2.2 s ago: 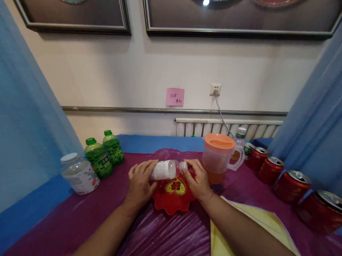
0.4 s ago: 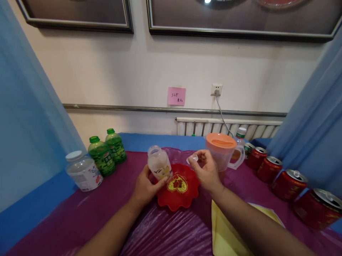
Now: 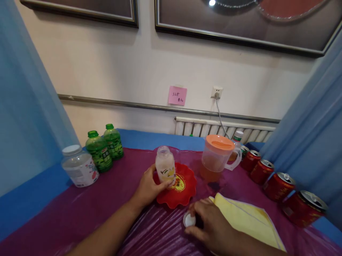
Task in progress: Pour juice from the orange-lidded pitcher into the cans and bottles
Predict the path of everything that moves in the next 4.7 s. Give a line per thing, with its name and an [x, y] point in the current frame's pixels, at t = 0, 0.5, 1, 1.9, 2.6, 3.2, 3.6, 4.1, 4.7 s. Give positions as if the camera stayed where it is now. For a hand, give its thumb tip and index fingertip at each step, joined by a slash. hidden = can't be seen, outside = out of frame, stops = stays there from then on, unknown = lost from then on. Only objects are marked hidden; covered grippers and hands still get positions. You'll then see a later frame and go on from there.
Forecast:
small clear bottle with white and yellow label: [166, 167] [169, 170] [169, 171] [171, 173] [172, 174] stops
clear pitcher with orange lid: [215, 157] [215, 157] [214, 159] [208, 146] [205, 148] stops
left hand: [170, 181]/[163, 166] [171, 185]/[166, 169] [171, 186]/[166, 168] [172, 190]/[167, 170] [172, 191]/[167, 171] [173, 193]/[169, 173] [173, 193]/[169, 174] stops
right hand: [187, 230]/[191, 221] [232, 160]/[239, 153] [232, 144]/[236, 157] [211, 118]/[225, 128] [202, 123]/[219, 129] [200, 124]/[219, 129] stops

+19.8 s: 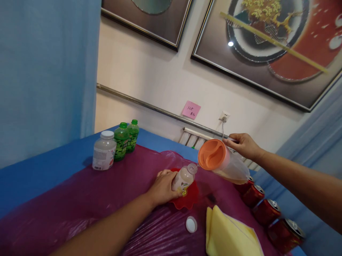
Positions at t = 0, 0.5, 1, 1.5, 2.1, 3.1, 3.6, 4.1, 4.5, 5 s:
white bottle cap: [191, 224] [191, 224] [191, 224] [191, 224] [191, 224] [191, 224] [191, 224] [191, 224] [191, 224] [195, 213]
clear pitcher with orange lid: [224, 161] [224, 162] [224, 162] [223, 162] [224, 162] [220, 165] [223, 169] [224, 172] stops
left hand: [183, 196]/[182, 179] [184, 196]/[182, 180] [183, 196]/[182, 179] [183, 197]/[182, 178] [182, 196]/[181, 180] [183, 196]/[181, 179] [181, 192]/[179, 174] [183, 187]/[180, 172] [185, 189]/[181, 175] [185, 189]/[181, 175]

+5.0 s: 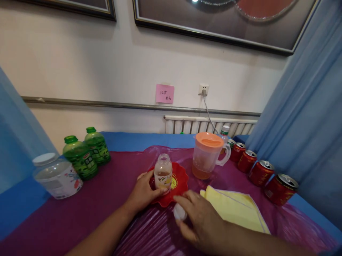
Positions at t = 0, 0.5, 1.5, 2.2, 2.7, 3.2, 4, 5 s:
small clear bottle with white and yellow label: [163, 174] [163, 178] [162, 180] stops
white bottle cap: [180, 212] [173, 152] [166, 161] [168, 158] [168, 162] stops
left hand: [168, 188]/[164, 173] [164, 195]/[163, 172] stops
right hand: [179, 222]/[170, 201] [175, 150]/[177, 150] [165, 166]/[163, 159] [167, 162]/[164, 156] [161, 168]/[165, 160] [172, 162]/[166, 152] [166, 168]/[169, 154] [170, 168]/[167, 157]

